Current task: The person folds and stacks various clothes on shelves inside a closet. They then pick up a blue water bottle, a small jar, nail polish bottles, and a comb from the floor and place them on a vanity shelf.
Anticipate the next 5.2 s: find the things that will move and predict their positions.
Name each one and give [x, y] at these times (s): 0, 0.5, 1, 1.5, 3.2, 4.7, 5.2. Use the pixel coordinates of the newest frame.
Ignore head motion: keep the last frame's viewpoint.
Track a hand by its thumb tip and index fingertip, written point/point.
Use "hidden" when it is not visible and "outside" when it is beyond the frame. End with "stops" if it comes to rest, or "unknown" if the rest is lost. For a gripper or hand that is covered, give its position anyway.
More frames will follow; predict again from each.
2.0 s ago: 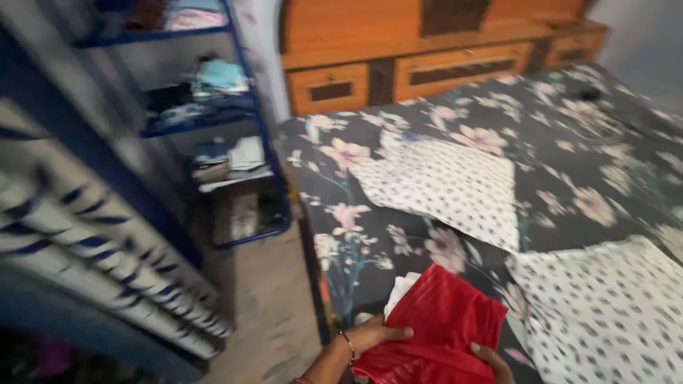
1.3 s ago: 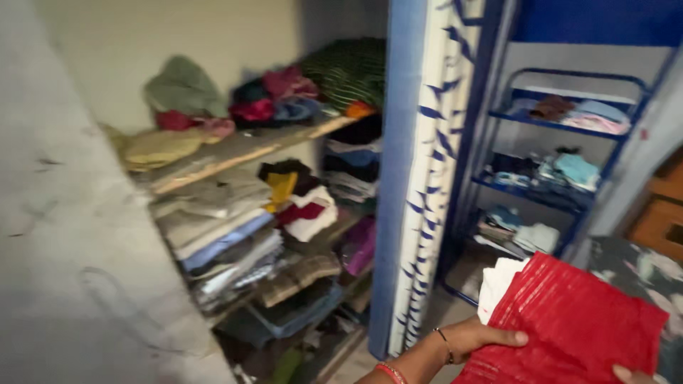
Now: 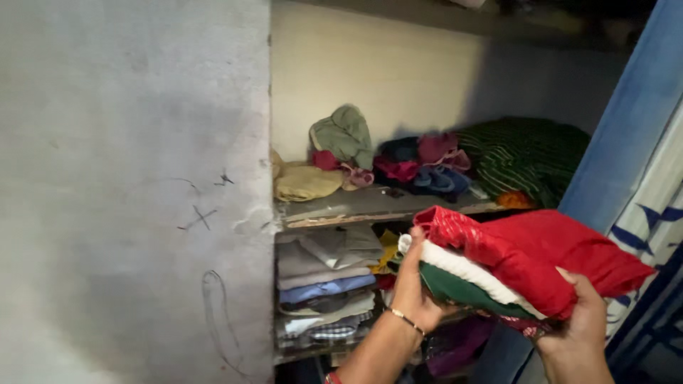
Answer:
stack of folded clothes with red top: [518, 265] [489, 108] [437, 133] [429, 157] [429, 151] stops
grey-green garment bunched with pink cloth: [341, 139] [341, 139] [341, 139] [341, 139] [400, 53] [428, 125] [428, 125]
left hand: [408, 231]/[452, 248] [425, 92]/[428, 96] [392, 108]/[375, 102] [430, 137]/[413, 138] [374, 77]/[372, 75] [386, 260]/[392, 242] [322, 262]/[333, 246]
right hand: [567, 269]/[549, 256] [517, 103]/[499, 98] [461, 133]/[475, 129] [434, 140]/[431, 140] [425, 69]/[426, 42] [372, 265]/[364, 244] [358, 263]/[352, 235]

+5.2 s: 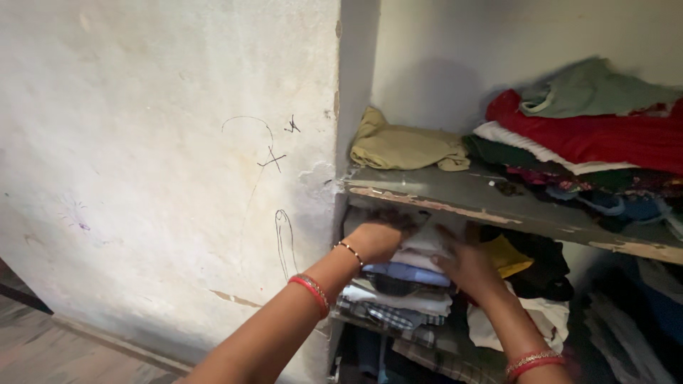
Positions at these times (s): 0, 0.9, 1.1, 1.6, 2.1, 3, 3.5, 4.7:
left hand: [394, 243]/[414, 230] [406, 249]/[415, 223] [414, 236]/[416, 221] [418, 220]/[410, 212] [423, 220]/[421, 208] [430, 241]/[418, 213] [458, 243]/[453, 229] outside
right hand: [433, 260]/[438, 226] [410, 273]/[408, 232] [418, 250]/[418, 230] [421, 239]/[429, 221] [396, 292]/[404, 235] [428, 254]/[430, 231] [538, 273]/[541, 257] outside

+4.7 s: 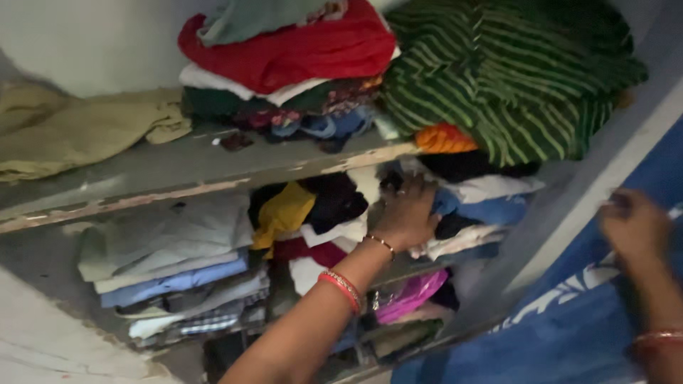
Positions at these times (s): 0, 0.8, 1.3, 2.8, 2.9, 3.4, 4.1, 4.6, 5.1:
blue curtain with leaf pattern: [592, 299] outside stops
left hand: [439, 218]/[435, 182] [471, 177]/[467, 160] [471, 154]/[470, 135] [492, 205]/[488, 162] [491, 212]/[488, 162] [481, 214]/[497, 167] [465, 223]/[484, 193] [420, 222]/[412, 223] [418, 208]/[413, 199]
right hand: [596, 203]/[608, 193] [519, 192]/[524, 170] [482, 196]/[483, 168] [506, 208]/[509, 187] [507, 205]/[514, 171] [495, 206]/[499, 165] [491, 221]/[496, 178] [476, 225]/[483, 161] [463, 226]/[460, 175]

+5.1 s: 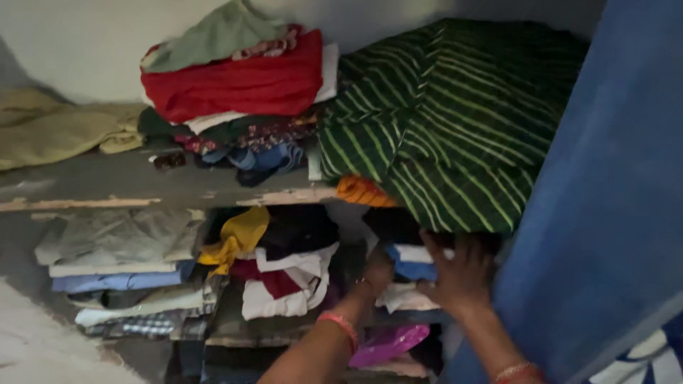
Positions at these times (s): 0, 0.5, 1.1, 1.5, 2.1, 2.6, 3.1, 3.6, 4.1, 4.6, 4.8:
yellow cloth: [235, 238] [235, 238] [235, 238] [240, 226] [211, 230] [173, 234] stops
white and maroon garment: [283, 283] [283, 283] [283, 283] [283, 283] [283, 283] [283, 283] [283, 292] [282, 286] [291, 267] [303, 276] [310, 284]
black garment: [299, 229] [299, 229] [299, 229] [287, 230] [285, 226] [300, 232] [307, 233] [302, 230] [302, 226] [310, 232] [312, 242]
left hand: [396, 254]/[394, 243] [404, 292]/[391, 288] [352, 259]/[353, 249] [253, 248]/[241, 222] [246, 192]/[242, 182] [282, 255]/[283, 209] [280, 258]/[288, 226] [263, 253]/[274, 224] [265, 245]/[271, 215] [285, 264]/[292, 232] [302, 284]/[304, 231]
right hand: [422, 286]/[427, 228] [436, 288]/[435, 226] [396, 255]/[410, 216] [282, 264]/[292, 224] [291, 238]/[300, 210] [333, 249]/[344, 234] [310, 286]/[315, 287] [295, 293]/[312, 282] [325, 259]/[323, 261] [339, 261]/[339, 262] [346, 266]/[348, 265]

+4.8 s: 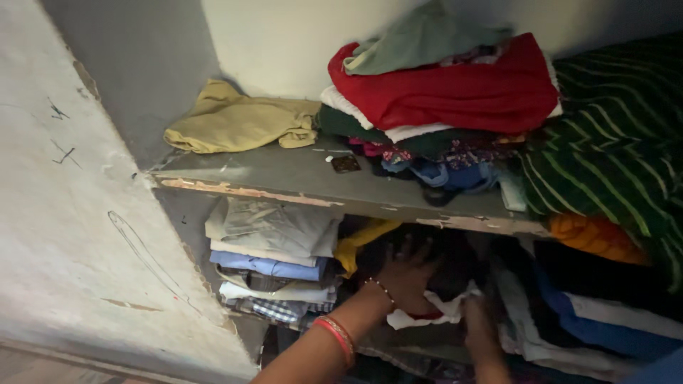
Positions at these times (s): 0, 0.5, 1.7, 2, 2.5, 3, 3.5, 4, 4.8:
yellow cloth: [357, 243] [357, 243] [377, 266] [363, 283] [375, 258] [394, 245] [377, 248] [385, 240] [386, 239]
white and maroon garment: [435, 307] [423, 312] [409, 304] stops
black garment: [440, 261] [443, 270] [416, 279] [439, 262] [425, 270] [444, 264] [441, 271] [451, 266] [439, 255]
left hand: [437, 309]/[444, 251] [444, 261]/[430, 225] [377, 271]/[372, 239] [405, 224]/[400, 204] [383, 284]/[374, 230] [376, 240]/[381, 224] [404, 275]/[414, 237] [390, 328]/[412, 250] [389, 310]/[393, 268]
right hand: [464, 292]/[463, 291] [437, 281]/[442, 274] [407, 250]/[410, 224] [377, 272]/[393, 223] [412, 232]/[423, 205] [423, 278]/[408, 243] [414, 324]/[408, 259] [407, 347]/[404, 277] [400, 335]/[395, 293]

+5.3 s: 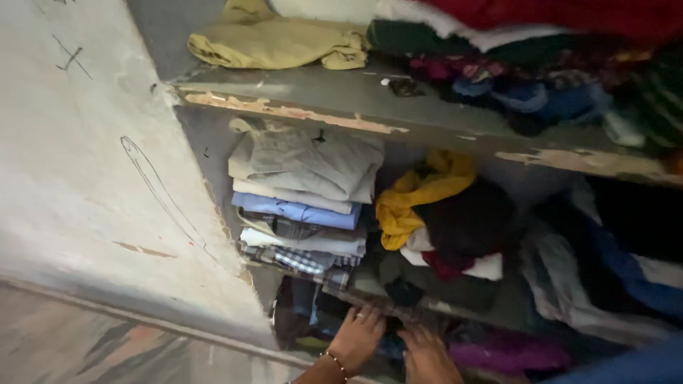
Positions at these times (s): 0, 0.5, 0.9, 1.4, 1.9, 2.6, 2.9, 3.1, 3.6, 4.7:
left hand: [378, 336]/[383, 318] [350, 304]/[357, 295] [332, 302]/[341, 291] [317, 276]/[290, 279] [297, 276]/[284, 280] [338, 283]/[337, 272] [333, 283]/[329, 274] [303, 286]/[302, 282] [302, 289]/[298, 292] [410, 241]/[402, 239]
right hand: [407, 358]/[405, 334] [392, 339]/[400, 310] [385, 312]/[386, 308] [377, 339]/[374, 299] [363, 299]/[368, 293] [360, 341]/[370, 302] [358, 323]/[369, 299] [336, 299]/[338, 291] [327, 302]/[332, 293] [400, 286]/[392, 282]

